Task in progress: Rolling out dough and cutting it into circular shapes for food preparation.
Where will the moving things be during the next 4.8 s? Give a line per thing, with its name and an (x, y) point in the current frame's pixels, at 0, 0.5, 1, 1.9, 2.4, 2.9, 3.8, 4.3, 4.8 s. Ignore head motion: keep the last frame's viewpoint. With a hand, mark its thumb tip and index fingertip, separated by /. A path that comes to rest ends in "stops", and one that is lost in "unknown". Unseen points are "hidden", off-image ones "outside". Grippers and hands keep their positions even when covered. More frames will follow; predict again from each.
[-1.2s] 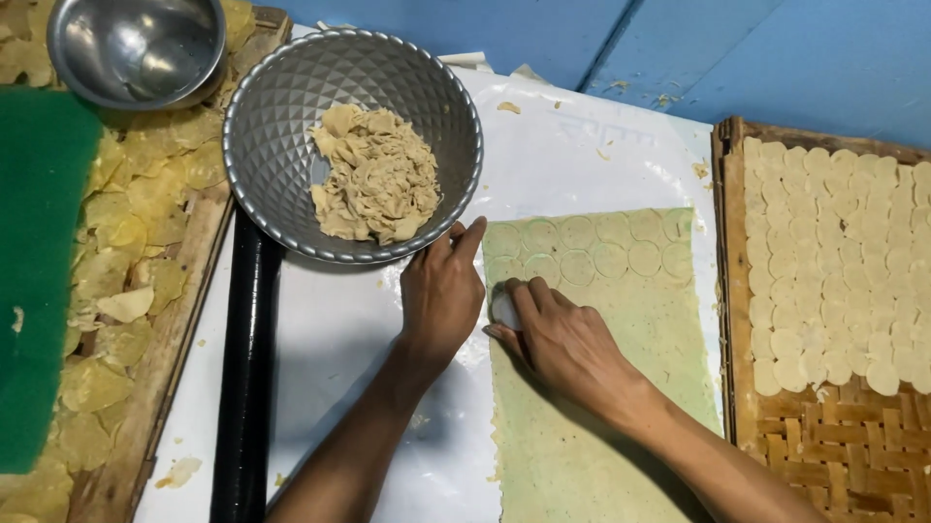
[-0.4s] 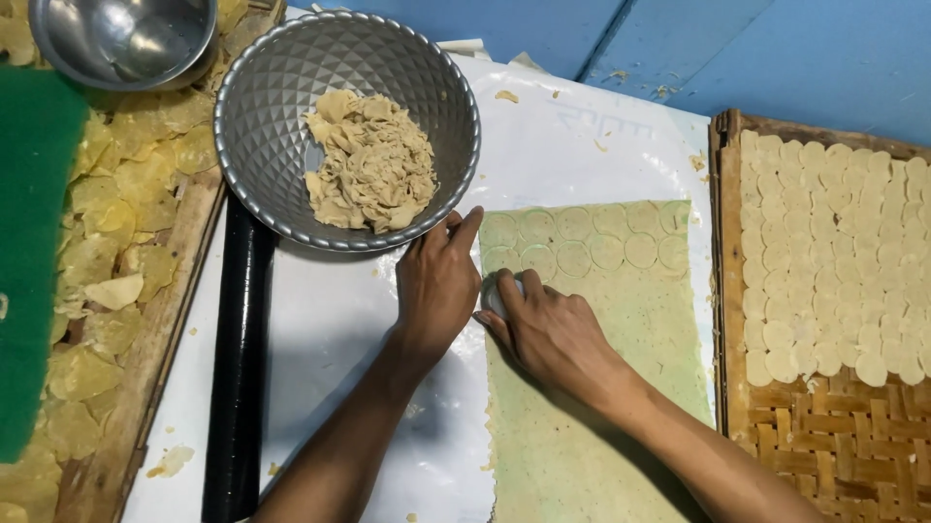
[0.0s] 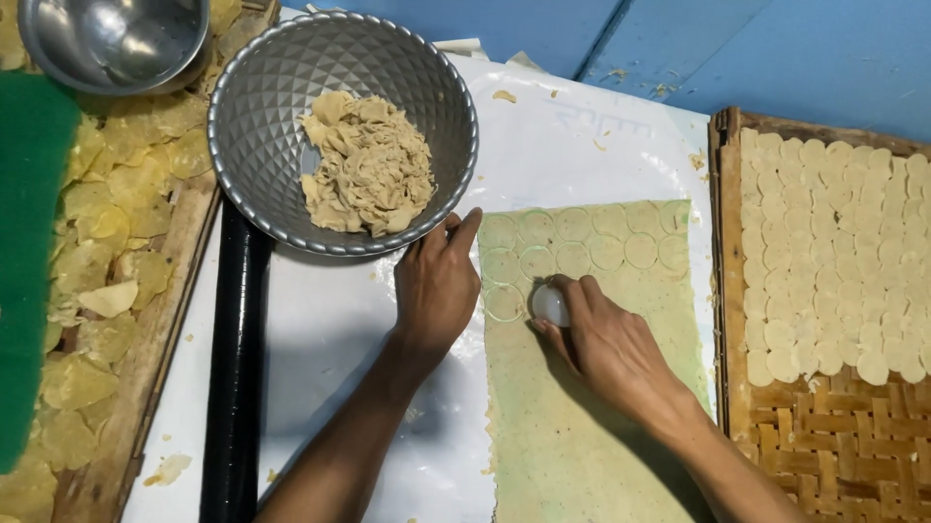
small round white dough cutter: (550, 304) (538, 297) (534, 294) (575, 293) (575, 300) (596, 301) (617, 287) (629, 286) (651, 285)
right hand: (543, 324)/(552, 285) (529, 318)/(540, 284) (521, 314)/(536, 284) (559, 308)/(584, 279) (562, 317)/(572, 287) (586, 319)/(599, 286) (599, 300)/(606, 277) (620, 298)/(624, 275) (633, 292)/(652, 281)

